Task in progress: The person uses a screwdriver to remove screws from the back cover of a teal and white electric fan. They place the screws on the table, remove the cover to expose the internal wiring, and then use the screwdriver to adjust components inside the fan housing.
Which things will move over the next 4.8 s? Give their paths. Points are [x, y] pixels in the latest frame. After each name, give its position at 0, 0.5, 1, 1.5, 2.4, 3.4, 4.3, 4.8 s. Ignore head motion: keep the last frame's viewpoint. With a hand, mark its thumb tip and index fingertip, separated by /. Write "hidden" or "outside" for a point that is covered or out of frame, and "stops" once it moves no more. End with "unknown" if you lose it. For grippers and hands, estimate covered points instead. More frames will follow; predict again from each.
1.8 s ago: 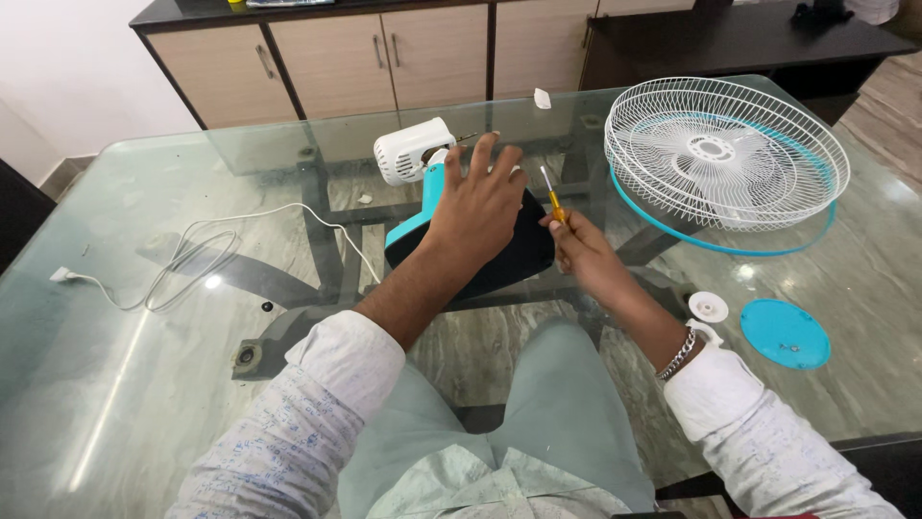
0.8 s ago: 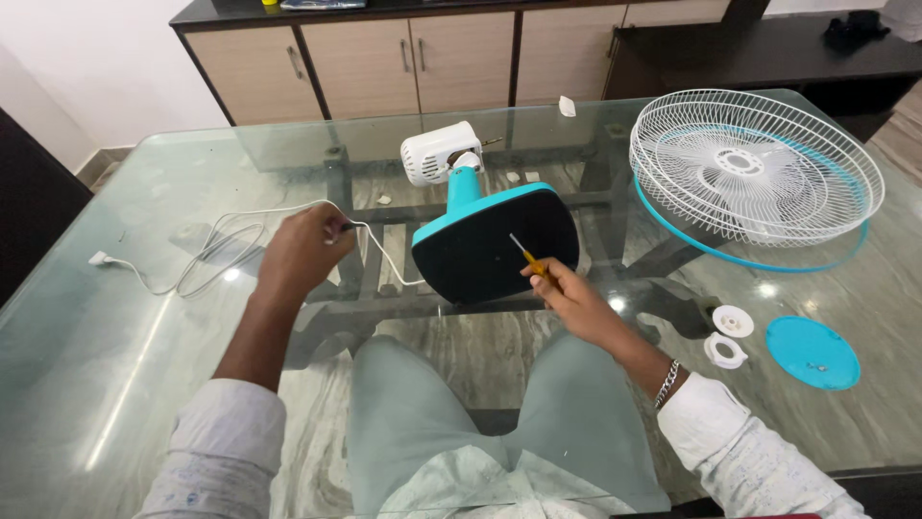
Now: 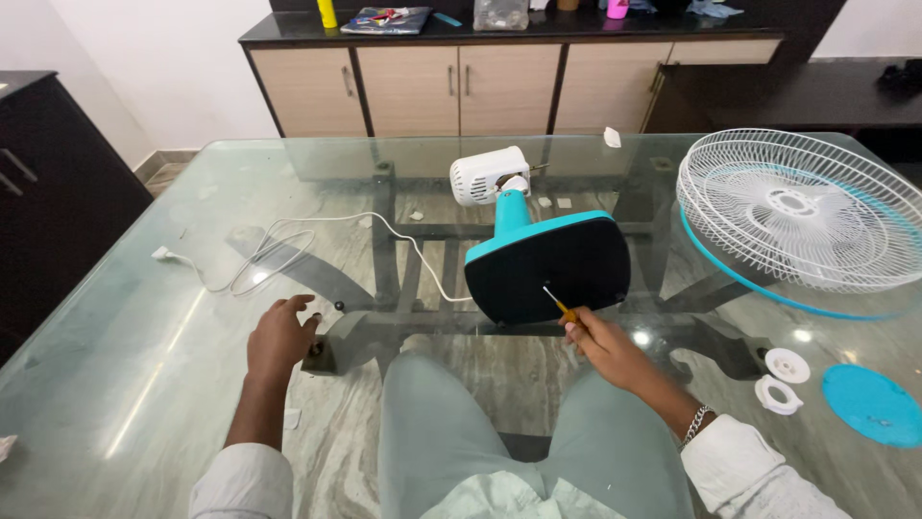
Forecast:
yellow-handled screwdriver: [568, 313] [652, 299] [626, 318] [628, 325] [623, 323] [618, 302] [616, 300] [611, 291]
black rubber foot with screw: [350, 286] [324, 312] stops
left hand: [319, 317]/[312, 297] [454, 261]/[442, 226] [599, 263]/[613, 212] [593, 266]/[616, 211] [592, 268]/[618, 216] [581, 253]/[600, 204] [575, 244]/[574, 194] [574, 245]/[571, 194]
right hand: [574, 324]/[566, 324] [652, 304]/[639, 304] [632, 320]/[613, 333] [631, 322]/[613, 332] [630, 323]/[614, 321] [617, 308]/[619, 313] [619, 290]/[603, 297] [618, 293]/[605, 294]

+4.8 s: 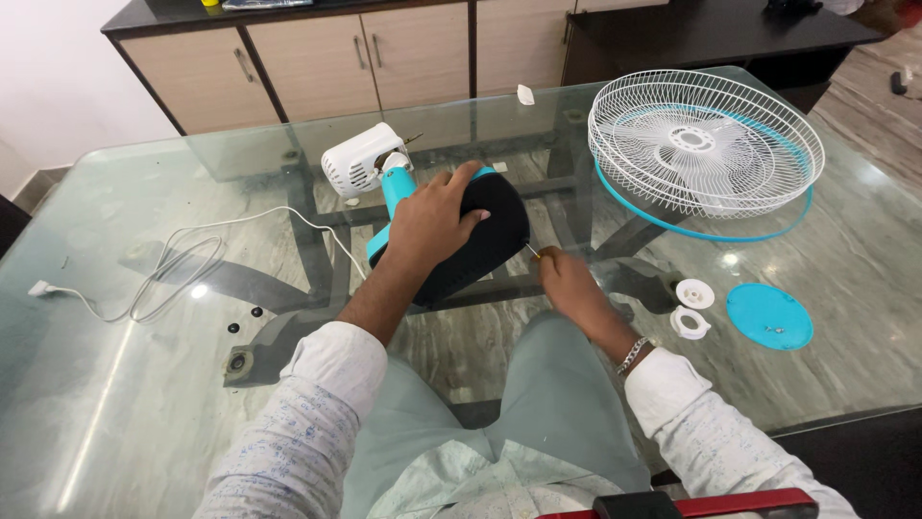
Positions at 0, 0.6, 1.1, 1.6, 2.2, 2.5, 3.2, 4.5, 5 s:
yellow-handled screwdriver: [537, 255] [547, 273] [544, 273] [544, 274] [544, 275] [544, 275] [545, 276] [552, 273] [543, 269]

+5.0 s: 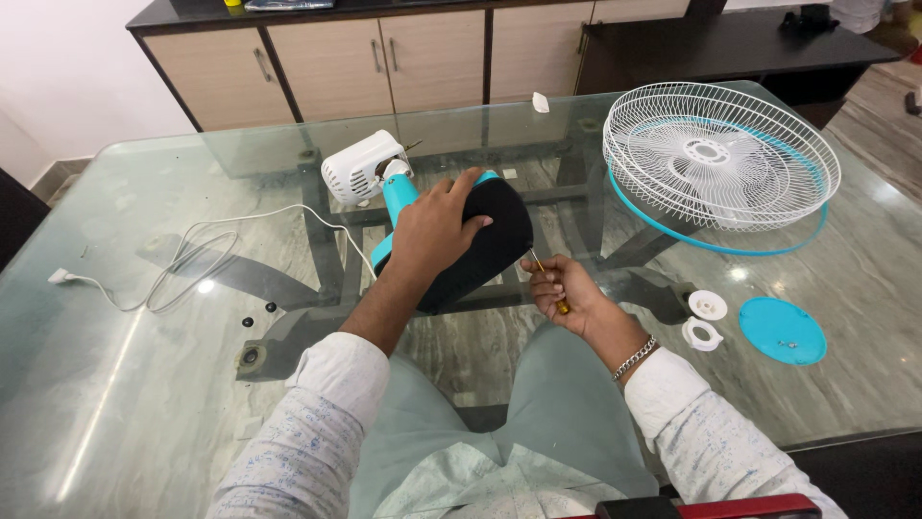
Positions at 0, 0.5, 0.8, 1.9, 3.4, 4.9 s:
yellow-handled screwdriver: [547, 278] [536, 260] [547, 285] [541, 277] [555, 287] [549, 296]

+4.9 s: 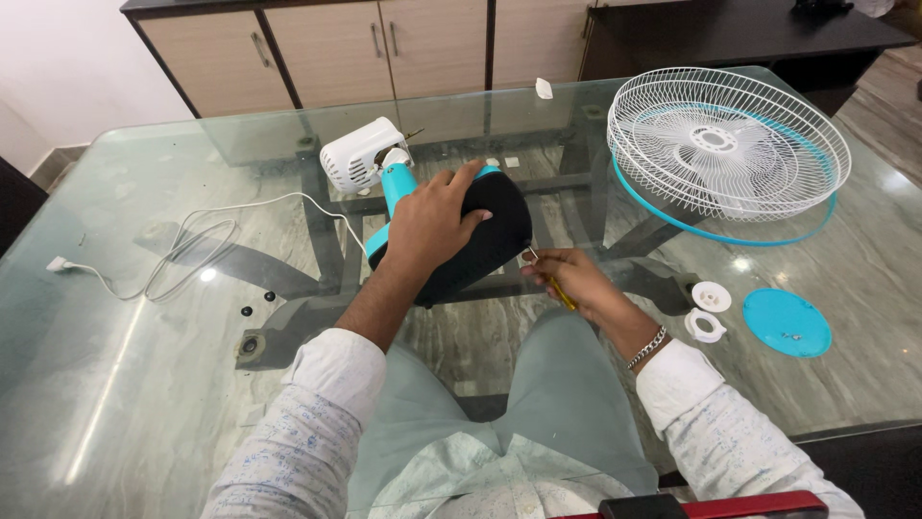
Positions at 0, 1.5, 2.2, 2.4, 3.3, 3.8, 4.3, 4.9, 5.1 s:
yellow-handled screwdriver: [555, 284] [547, 242] [539, 248] [543, 247] [548, 255] [548, 300] [545, 291] [551, 293] [541, 278]
right hand: [537, 260]/[526, 257] [515, 252]/[538, 246] [527, 262]/[530, 248] [525, 261]/[532, 247] [547, 260]/[527, 257] [539, 271]/[525, 264] [537, 263]/[519, 260] stops

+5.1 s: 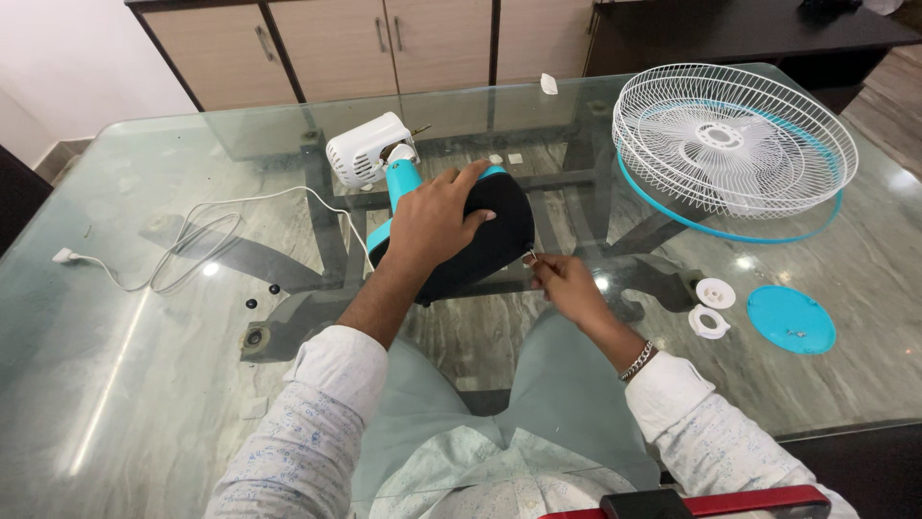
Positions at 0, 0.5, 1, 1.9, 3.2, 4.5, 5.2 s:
yellow-handled screwdriver: [545, 274] [560, 286] [551, 288] [551, 261] [543, 260] [428, 323] [412, 339]
black rubber foot with screw: [530, 249] [532, 250] [531, 247] [531, 250] [526, 257] [399, 330] [294, 327]
left hand: [492, 215]/[483, 161] [495, 216]/[486, 160] [493, 216]/[485, 161] [492, 215]/[484, 161] [491, 217]/[484, 162] [398, 329]/[411, 325] [293, 332]/[294, 324]
right hand: [536, 262]/[525, 260] [545, 257]/[526, 266] [535, 268]/[531, 261] [520, 271]/[535, 253] [520, 270]/[525, 256] [415, 341]/[410, 319] [391, 357]/[393, 346]

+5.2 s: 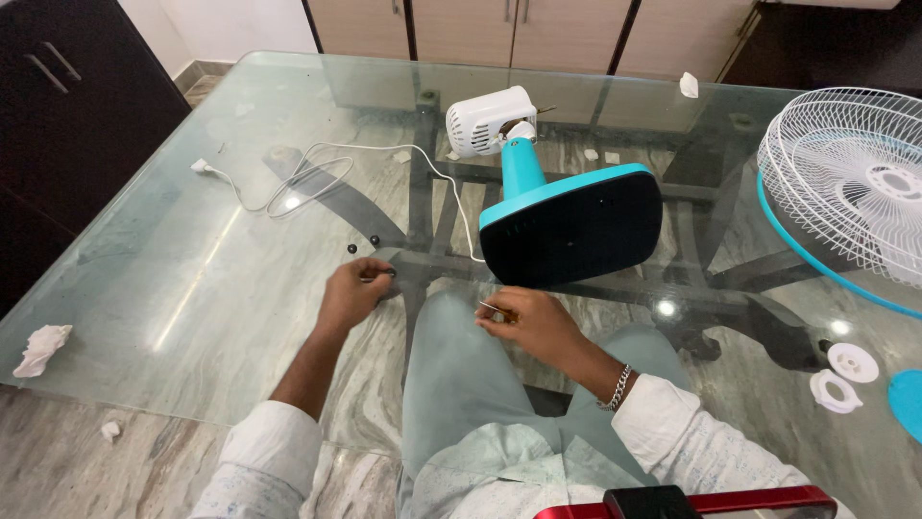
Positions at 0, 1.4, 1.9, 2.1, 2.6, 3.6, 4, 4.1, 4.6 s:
teal and white fan body: [555, 205] [555, 205] [553, 198] [558, 197] [568, 182] [576, 177] stops
yellow-handled screwdriver: [504, 313] [585, 284] [591, 284] [592, 285] [574, 292] [574, 315] [574, 314] [575, 313] [572, 303]
black rubber foot with screw: [390, 272] hidden [342, 249] stops
left hand: [386, 278]/[387, 270] [349, 245]/[341, 235] [508, 273]/[482, 232] [518, 268]/[495, 231] [526, 254]/[508, 222] [530, 255]/[514, 223] [531, 256]/[513, 223] [531, 257]/[514, 223] [535, 263]/[517, 224]
right hand: [480, 325]/[483, 315] [585, 283]/[579, 284] [586, 285]/[580, 276] [587, 287]/[582, 277] [574, 298]/[566, 278] [575, 301]/[561, 295] [577, 300]/[565, 293] [578, 298]/[567, 292] [574, 294]/[550, 303]

